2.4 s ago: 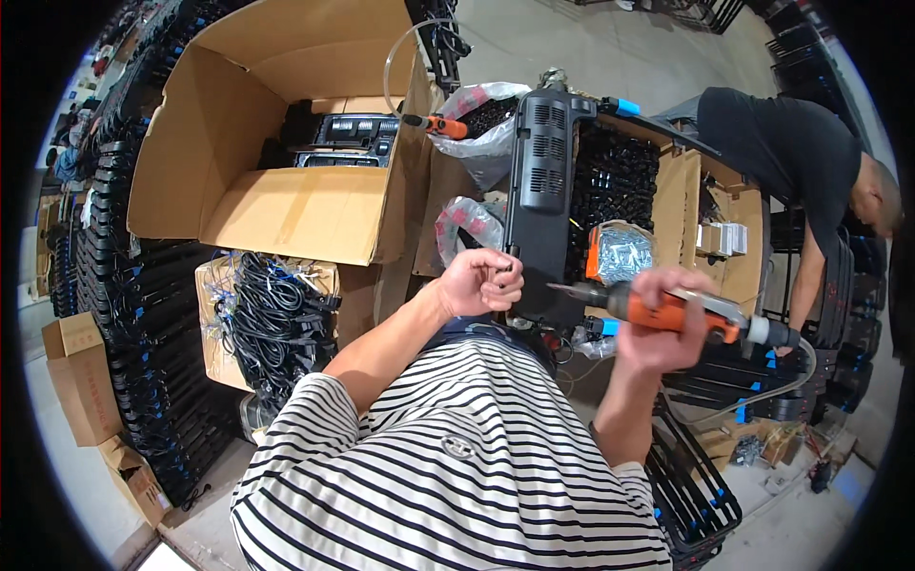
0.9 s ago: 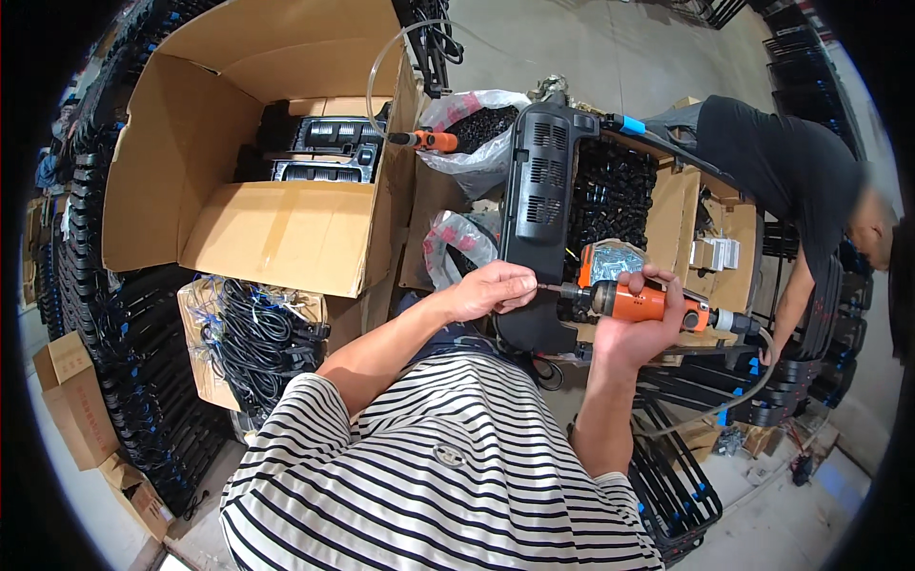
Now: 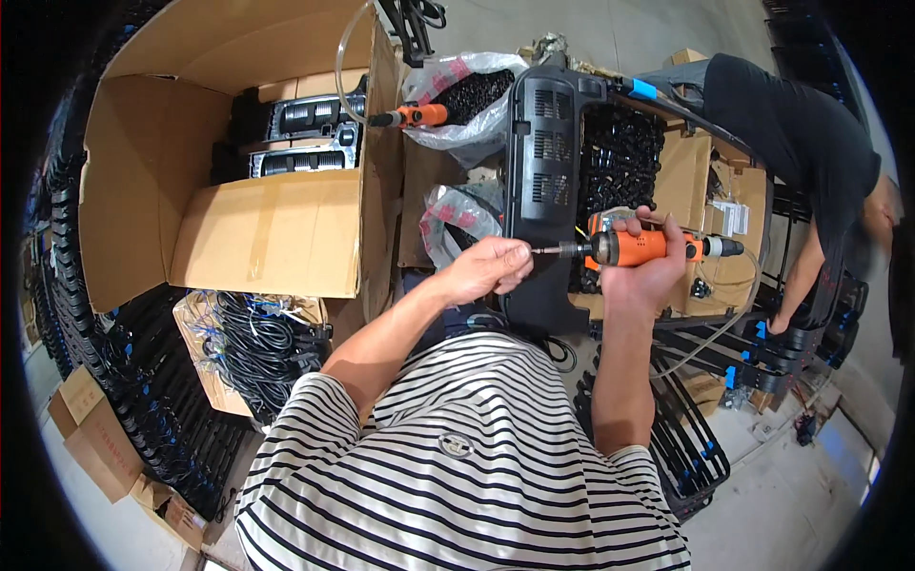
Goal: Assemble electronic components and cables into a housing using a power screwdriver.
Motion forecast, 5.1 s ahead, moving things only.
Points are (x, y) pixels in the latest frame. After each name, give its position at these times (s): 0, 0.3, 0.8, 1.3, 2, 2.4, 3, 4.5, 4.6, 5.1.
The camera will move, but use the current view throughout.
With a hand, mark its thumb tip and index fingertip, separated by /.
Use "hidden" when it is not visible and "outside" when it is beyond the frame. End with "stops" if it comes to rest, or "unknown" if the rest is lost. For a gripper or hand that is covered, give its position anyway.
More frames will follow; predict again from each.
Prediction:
orange pneumatic screwdriver with silver lever: (646, 248) (643, 245) (658, 253) (664, 262) (656, 256) (652, 262) (671, 276) (600, 208) (591, 208) (571, 205)
left hand: (527, 246)/(512, 278) (531, 250)/(515, 279) (535, 266)/(516, 285) (545, 282)/(525, 286) (553, 304)/(529, 293) (562, 306)/(539, 302) (526, 296)/(518, 313) (524, 258)/(487, 264) stops
right hand: (670, 220)/(658, 220) (665, 218)/(652, 218) (683, 225)/(670, 225) (690, 235)/(676, 233) (677, 226)/(664, 227) (675, 231)/(659, 232) (702, 251)/(683, 243) (566, 181)/(577, 172) (559, 180)/(569, 170) (535, 185)/(545, 174)

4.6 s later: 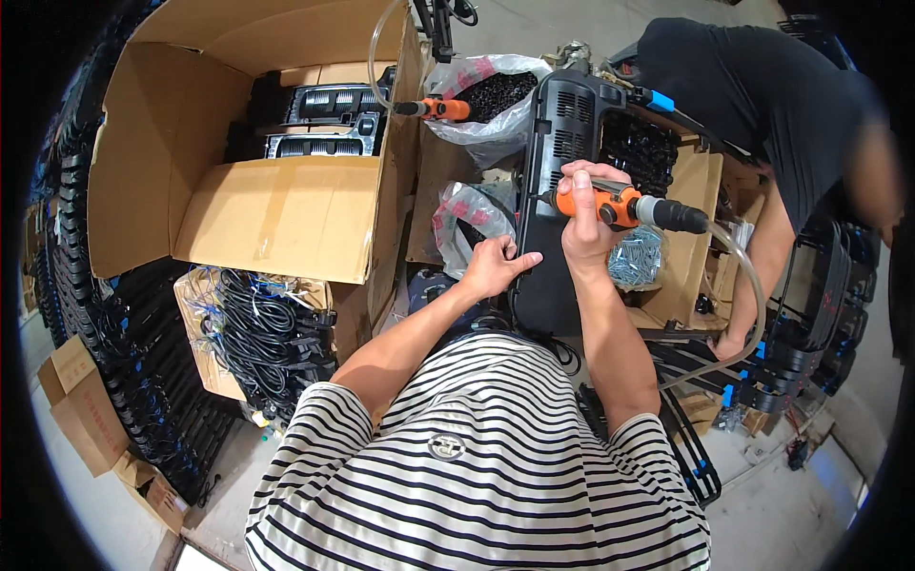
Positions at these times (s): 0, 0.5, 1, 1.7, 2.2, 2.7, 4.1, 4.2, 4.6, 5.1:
orange pneumatic screwdriver with silver lever: (610, 206) (591, 202) (584, 201) (684, 421) (672, 467) (664, 456) (642, 364) (639, 357) stops
left hand: (538, 257)/(501, 262) (541, 259)/(503, 264) (534, 254)/(511, 263) (565, 308)/(575, 310) (591, 369)/(593, 374) (595, 375)/(592, 380) (524, 306)/(503, 295) (524, 305)/(502, 289) (480, 325)/(488, 321) (508, 345)/(516, 340)
right hand: (581, 177)/(591, 167) (557, 179)/(567, 170) (554, 181)/(561, 171) (690, 416)/(700, 392) (677, 467)/(683, 448) (669, 452)/(673, 436) (621, 346)/(628, 343) (616, 341)/(624, 338) stops

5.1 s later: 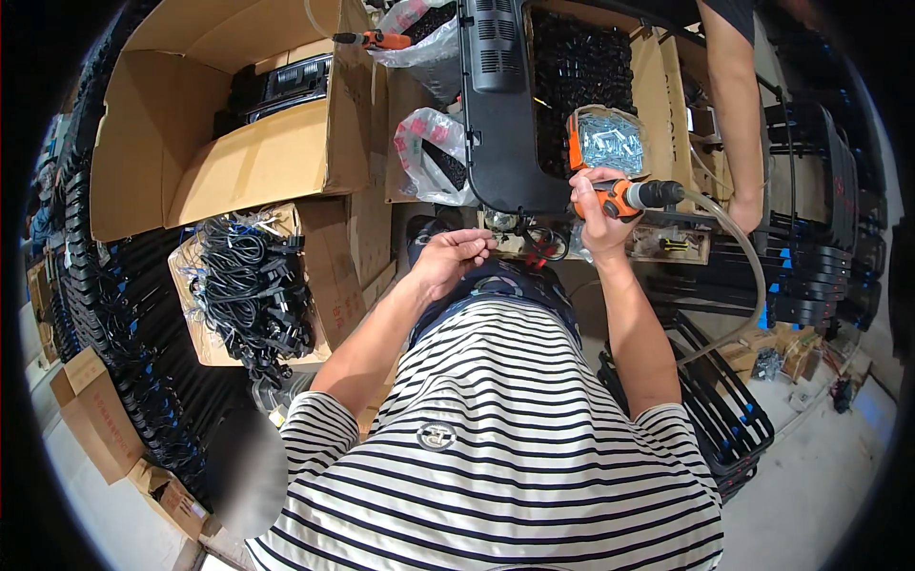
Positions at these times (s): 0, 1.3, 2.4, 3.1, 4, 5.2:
orange pneumatic screwdriver with silver lever: (616, 198) (635, 253) (571, 213) (581, 203) (509, 146) (614, 114)
left hand: (481, 239)/(491, 235) (519, 225)/(527, 235) (489, 230)/(496, 230) (487, 202)/(499, 207) (432, 210)/(442, 203) (487, 134)/(498, 143)
right hand: (581, 183)/(589, 177) (627, 236)/(615, 216) (530, 201)/(540, 189) (577, 192)/(566, 169) (466, 143)/(472, 130) (619, 107)/(601, 92)

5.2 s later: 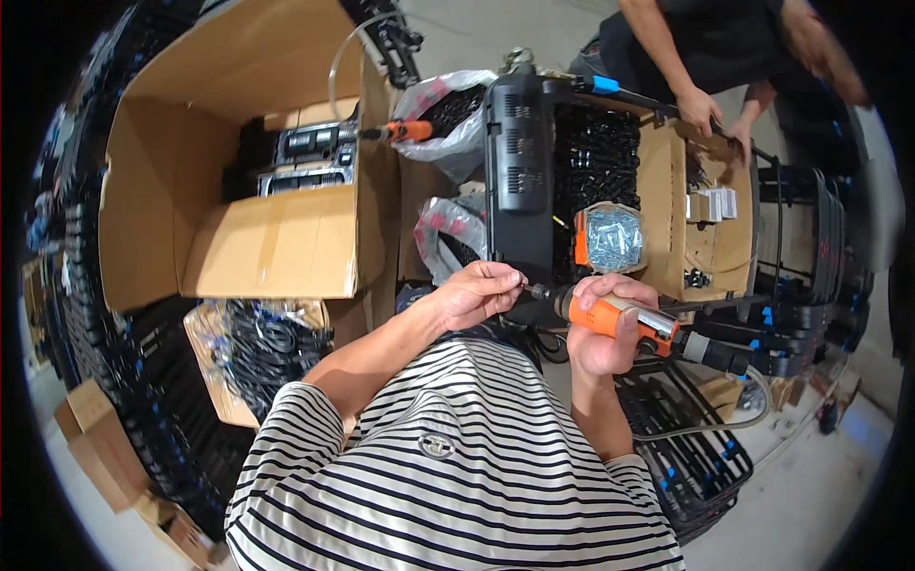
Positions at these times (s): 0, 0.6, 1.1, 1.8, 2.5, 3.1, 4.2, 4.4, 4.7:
orange pneumatic screwdriver with silver lever: (629, 320) (653, 117) (630, 64) (623, 62) (629, 85) (634, 85) (578, 54) (569, 49) (600, 89)
left hand: (514, 273)/(522, 280) (472, 186)/(483, 185) (442, 184)/(449, 186) (452, 161)/(459, 165) (522, 115)/(532, 118) (515, 101)/(525, 104) (461, 139)/(470, 144) (471, 134)/(480, 138) (483, 118)/(493, 122)
right hand: (635, 318)/(622, 291) (645, 89)/(642, 88) (610, 44)/(617, 46) (601, 44)/(609, 47) (637, 74)/(623, 67) (647, 73)/(632, 68) (552, 39)/(560, 40) (546, 33)/(554, 34) (586, 72)/(586, 69)

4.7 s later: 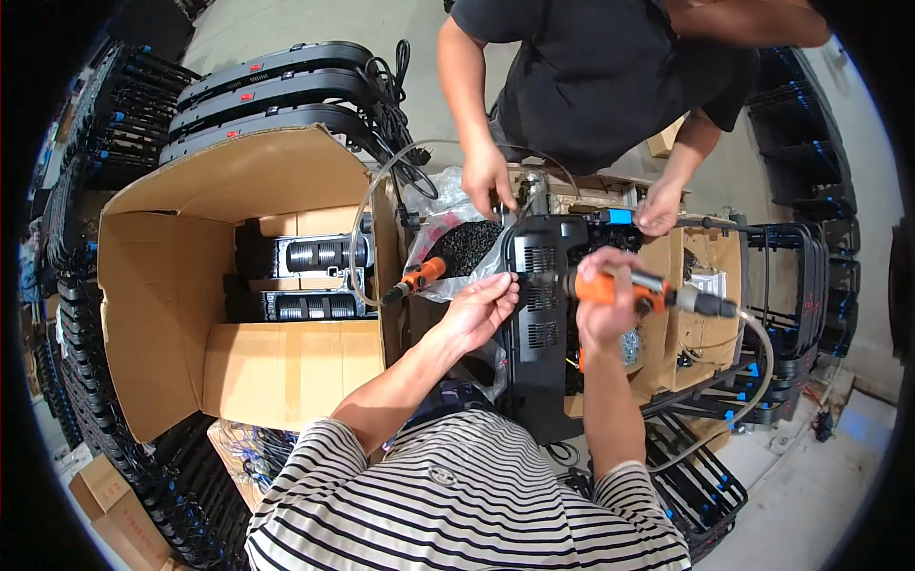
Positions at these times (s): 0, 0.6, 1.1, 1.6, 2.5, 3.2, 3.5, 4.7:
orange pneumatic screwdriver with silver lever: (629, 290) (625, 355) (574, 269) (550, 248) (664, 434) (636, 553) (635, 555) (620, 535)
left hand: (503, 276)/(513, 279) (522, 317)/(528, 328) (427, 401)/(425, 397) (425, 387)/(436, 378) (454, 345)/(457, 333) (473, 235)/(474, 237) (458, 198)/(464, 201) (521, 475)/(536, 476)
right hand: (619, 270)/(617, 261) (630, 341)/(617, 326) (550, 249)/(555, 243) (517, 237)/(521, 237) (672, 420)/(675, 397) (647, 550)/(652, 538) (644, 552)/(650, 541) (627, 538)/(623, 517)

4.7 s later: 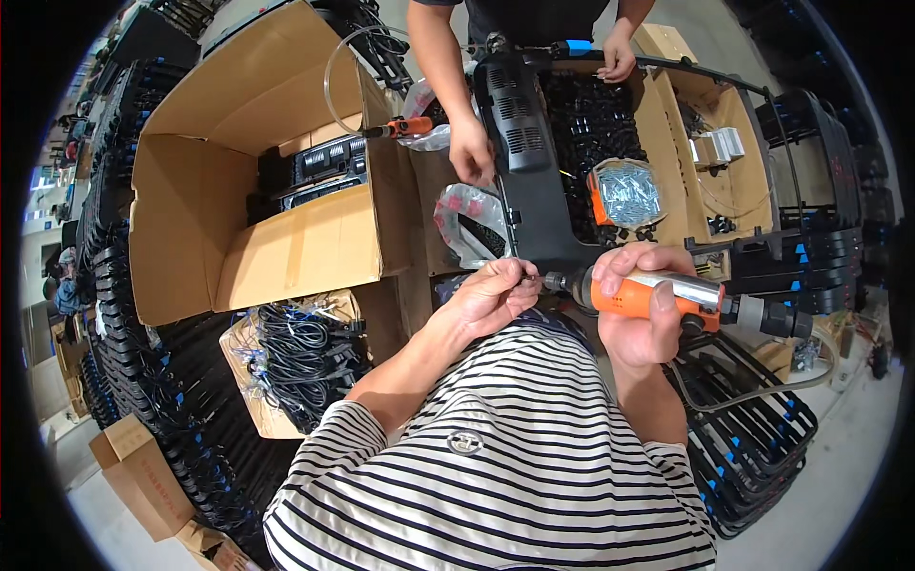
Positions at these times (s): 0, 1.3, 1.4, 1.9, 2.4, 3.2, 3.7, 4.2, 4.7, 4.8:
orange pneumatic screwdriver with silver lever: (658, 295) (572, 194) (575, 200) (594, 212) (583, 200) (548, 194) (571, 214) (601, 229) (566, 221) (563, 221)
left hand: (508, 263)/(532, 272) (486, 232)/(505, 242) (494, 221)/(512, 231) (506, 213)/(520, 220) (510, 216)/(527, 225) (480, 252)/(489, 255) (495, 228)/(510, 234) (510, 226)/(525, 237) (483, 255)/(496, 252) (480, 255)/(492, 252)
right hand: (670, 295)/(649, 258) (556, 174)/(553, 168) (565, 180)/(558, 171) (588, 193)/(582, 176) (566, 180)/(561, 170) (511, 182)/(519, 174) (561, 197)/(552, 186) (595, 208)/(584, 195) (540, 205)/(545, 195) (534, 207)/(540, 196)

